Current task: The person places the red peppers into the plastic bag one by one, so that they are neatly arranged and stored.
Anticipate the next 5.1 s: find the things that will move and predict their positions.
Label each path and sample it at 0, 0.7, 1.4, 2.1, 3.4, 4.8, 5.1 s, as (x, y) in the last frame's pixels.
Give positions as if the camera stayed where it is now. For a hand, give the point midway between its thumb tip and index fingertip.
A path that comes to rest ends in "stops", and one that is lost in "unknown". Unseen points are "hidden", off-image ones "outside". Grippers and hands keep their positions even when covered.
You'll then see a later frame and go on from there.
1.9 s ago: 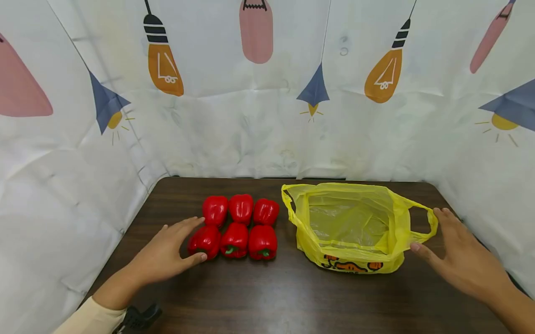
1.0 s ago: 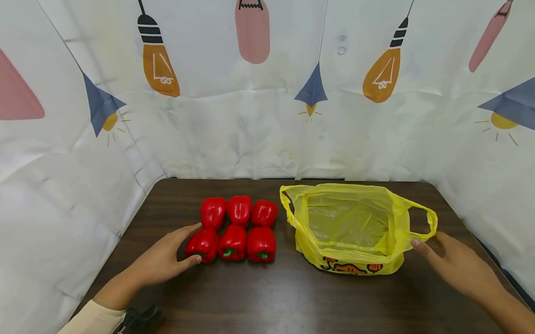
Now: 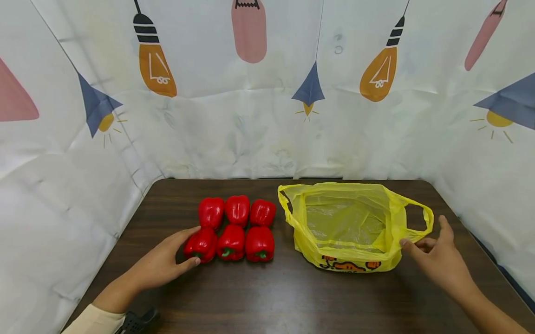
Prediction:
red bell pepper: (201, 245) (201, 245) (201, 246) (201, 246) (200, 249) (203, 238) (213, 233)
left hand: (190, 247) (190, 247) (188, 247) (188, 246) (185, 251) (187, 237) (200, 233)
right hand: (419, 229) (390, 233) (389, 235) (388, 238) (388, 242) stops

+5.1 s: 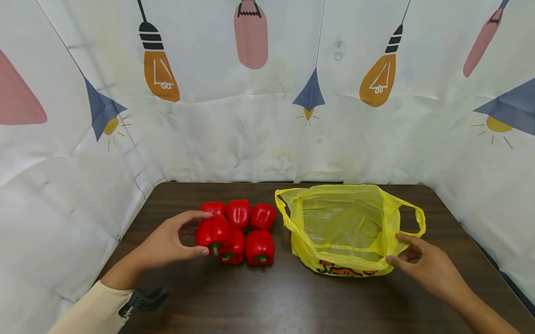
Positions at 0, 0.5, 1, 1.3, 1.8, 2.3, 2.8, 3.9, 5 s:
red bell pepper: (213, 235) (229, 234) (243, 226) (254, 226) (269, 226) (281, 223) (294, 221) (325, 226) (347, 231)
left hand: (200, 235) (216, 233) (230, 227) (241, 226) (257, 226) (269, 223) (283, 220) (316, 226) (340, 231)

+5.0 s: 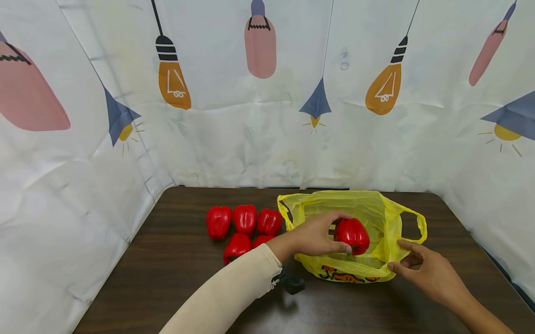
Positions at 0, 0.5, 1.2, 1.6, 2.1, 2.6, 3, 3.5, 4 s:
red bell pepper: (352, 237) (360, 240) (368, 245) (370, 246) (372, 249) stops
left hand: (345, 236) (354, 240) (364, 245) (365, 247) (369, 250) (366, 252) (365, 255) (370, 252) (372, 255)

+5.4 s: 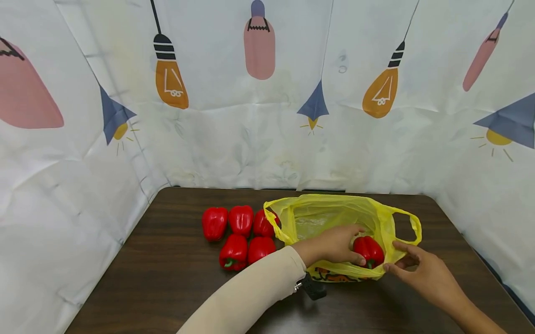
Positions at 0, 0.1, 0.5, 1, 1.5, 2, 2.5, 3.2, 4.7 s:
red bell pepper: (215, 224) (215, 224) (215, 224) (215, 224) (215, 224) (215, 224) (215, 224) (218, 222) (233, 201)
left hand: (361, 250) (359, 249) (330, 236) (281, 216) (251, 209) (225, 210) (206, 216) (204, 225) (215, 203)

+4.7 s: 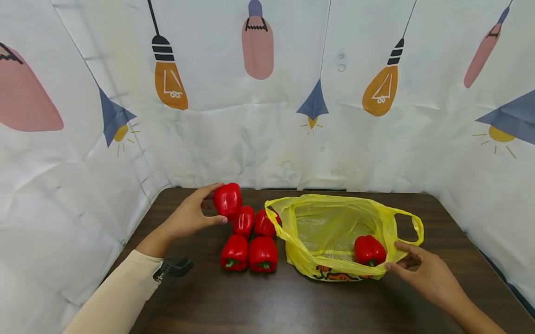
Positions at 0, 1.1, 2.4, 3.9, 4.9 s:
red bell pepper: (227, 200) (274, 208) (324, 217) (343, 221) (350, 218)
left hand: (215, 203) (263, 210) (315, 220) (337, 222) (344, 219)

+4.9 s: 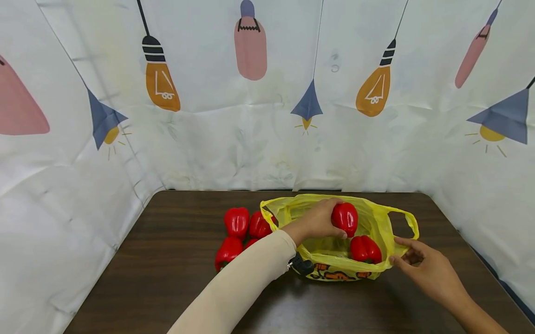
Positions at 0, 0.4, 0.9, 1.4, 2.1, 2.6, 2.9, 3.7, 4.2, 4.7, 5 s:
red bell pepper: (344, 219) (348, 218) (352, 217) (355, 217) (354, 222) stops
left hand: (339, 219) (343, 219) (345, 218) (346, 219) (346, 223) (345, 224) (345, 226) (302, 215) (262, 220) (233, 230) (224, 239)

